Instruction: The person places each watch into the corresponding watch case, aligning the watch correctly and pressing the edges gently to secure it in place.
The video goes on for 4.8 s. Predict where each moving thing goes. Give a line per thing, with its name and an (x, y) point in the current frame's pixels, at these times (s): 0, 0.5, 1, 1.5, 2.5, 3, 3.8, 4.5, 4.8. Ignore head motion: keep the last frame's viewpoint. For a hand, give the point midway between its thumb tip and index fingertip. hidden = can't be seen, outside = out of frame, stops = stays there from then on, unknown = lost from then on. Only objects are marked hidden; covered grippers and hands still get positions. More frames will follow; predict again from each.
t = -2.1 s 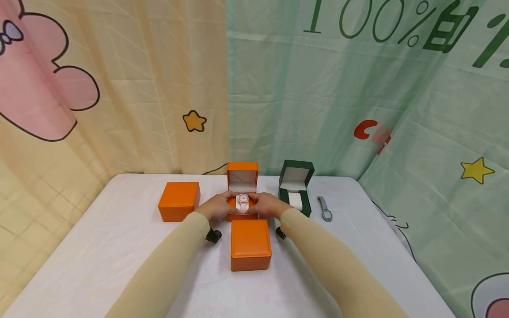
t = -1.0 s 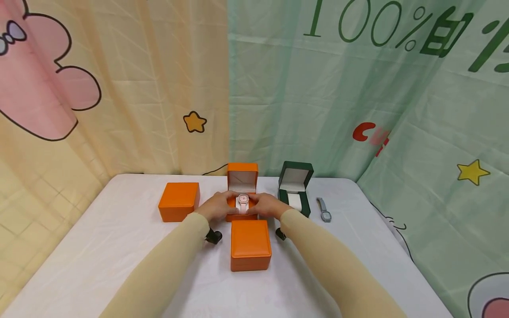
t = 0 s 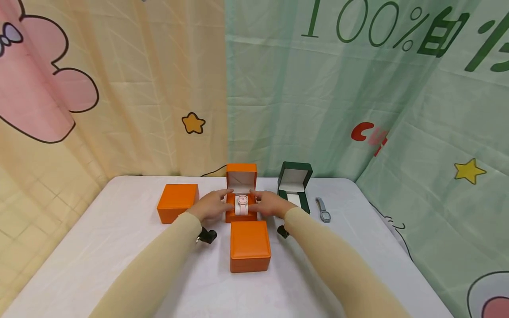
left hand: (231, 198) (224, 164) (227, 167) (227, 168) (227, 171) (227, 174) (228, 181) (230, 185) (230, 188)
right hand: (247, 199) (251, 162) (249, 165) (249, 167) (250, 172) (249, 175) (249, 180) (249, 185) (249, 187)

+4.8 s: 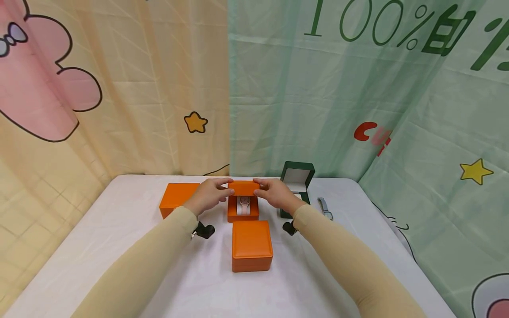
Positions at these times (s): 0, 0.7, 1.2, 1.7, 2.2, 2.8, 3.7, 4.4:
left hand: (232, 187) (231, 192) (231, 195) (231, 199) (230, 205) (231, 206) (230, 205) (246, 192)
right hand: (251, 187) (251, 192) (251, 195) (251, 199) (250, 206) (251, 207) (251, 206) (297, 191)

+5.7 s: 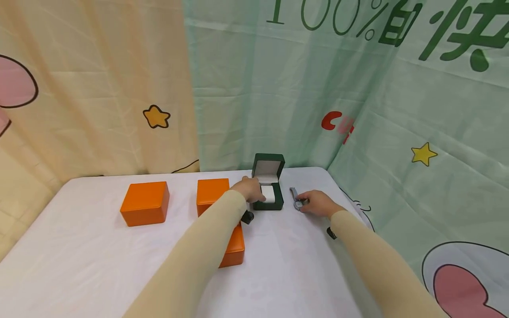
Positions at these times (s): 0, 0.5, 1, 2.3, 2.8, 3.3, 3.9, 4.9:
white watch cushion: (268, 193) (268, 193) (268, 193) (269, 194) (269, 193) (269, 192) (270, 186) (257, 174)
blue-gray watch: (297, 202) (297, 203) (297, 203) (297, 204) (297, 204) (297, 204) (296, 204) (294, 189)
left hand: (258, 194) (260, 195) (263, 193) (264, 194) (264, 195) (264, 196) (265, 188) (252, 176)
right hand: (297, 206) (297, 207) (297, 207) (297, 207) (297, 208) (296, 208) (295, 208) (292, 190)

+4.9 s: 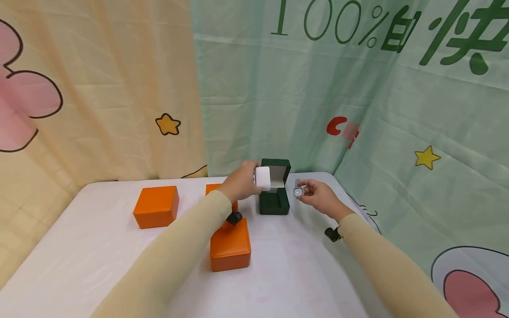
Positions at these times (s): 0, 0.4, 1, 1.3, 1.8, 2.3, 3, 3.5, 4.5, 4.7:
white watch cushion: (262, 178) (248, 182) (232, 191) stops
blue-gray watch: (299, 192) (280, 187) (250, 184) (241, 186) (239, 186) (236, 188) stops
left hand: (258, 179) (245, 183) (229, 192) (227, 193) (225, 192) (225, 192) (227, 193) stops
right hand: (297, 193) (279, 187) (248, 185) (240, 185) (237, 185) (235, 189) stops

